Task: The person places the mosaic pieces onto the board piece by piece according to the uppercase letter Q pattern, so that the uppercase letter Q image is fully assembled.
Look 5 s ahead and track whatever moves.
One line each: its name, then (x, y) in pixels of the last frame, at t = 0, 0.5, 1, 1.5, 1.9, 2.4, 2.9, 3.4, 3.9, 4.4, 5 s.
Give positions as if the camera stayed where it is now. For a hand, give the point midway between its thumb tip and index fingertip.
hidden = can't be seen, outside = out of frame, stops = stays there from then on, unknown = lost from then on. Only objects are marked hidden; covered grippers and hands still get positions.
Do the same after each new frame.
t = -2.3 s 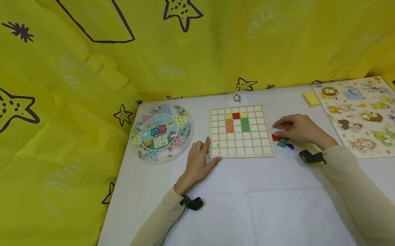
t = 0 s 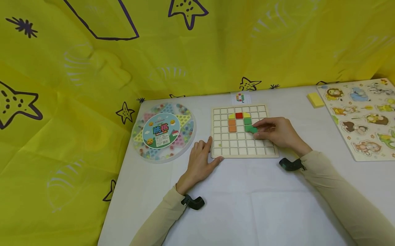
green quarter-circle mosaic piece: (253, 129) (240, 132) (234, 136) stops
red square mosaic piece: (280, 138) (280, 138) (280, 138) (280, 138) (280, 138) (279, 138) (279, 138) (280, 137) (272, 127) (253, 130) (242, 135)
right hand: (258, 131) (246, 134) (238, 137) (238, 138) (238, 137) (256, 132) (280, 137) (283, 138) (274, 126) (258, 131) (248, 136)

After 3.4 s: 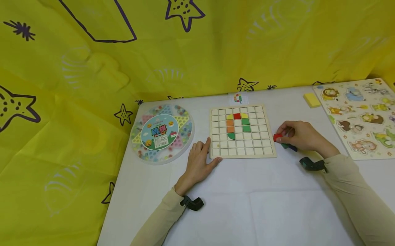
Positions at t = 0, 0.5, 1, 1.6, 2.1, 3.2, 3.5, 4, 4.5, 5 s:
red square mosaic piece: (278, 137) (270, 127) (251, 130) (240, 135) stops
green quarter-circle mosaic piece: (285, 145) (285, 145) (285, 145) (285, 145) (285, 145) (285, 145) (285, 142) (282, 140) (274, 135) (261, 135)
right hand: (280, 138) (271, 126) (256, 131) (246, 137) (245, 137) (283, 140) (287, 145) (284, 138) (277, 136) (265, 136)

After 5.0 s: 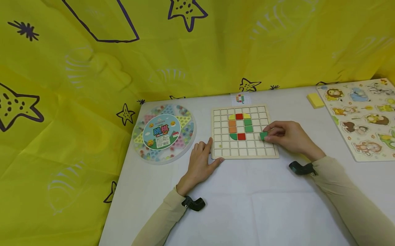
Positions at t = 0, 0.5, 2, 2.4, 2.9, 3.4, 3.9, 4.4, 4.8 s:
green quarter-circle mosaic piece: (264, 136) (254, 135) (249, 136) stops
blue semicircle mosaic piece: (297, 149) (297, 149) (297, 149) (297, 149) (295, 148) (288, 140) (276, 137) (260, 138) (254, 140)
right hand: (268, 136) (258, 136) (280, 135) (295, 146) (298, 151) (292, 142) (280, 138) (264, 141) (259, 143)

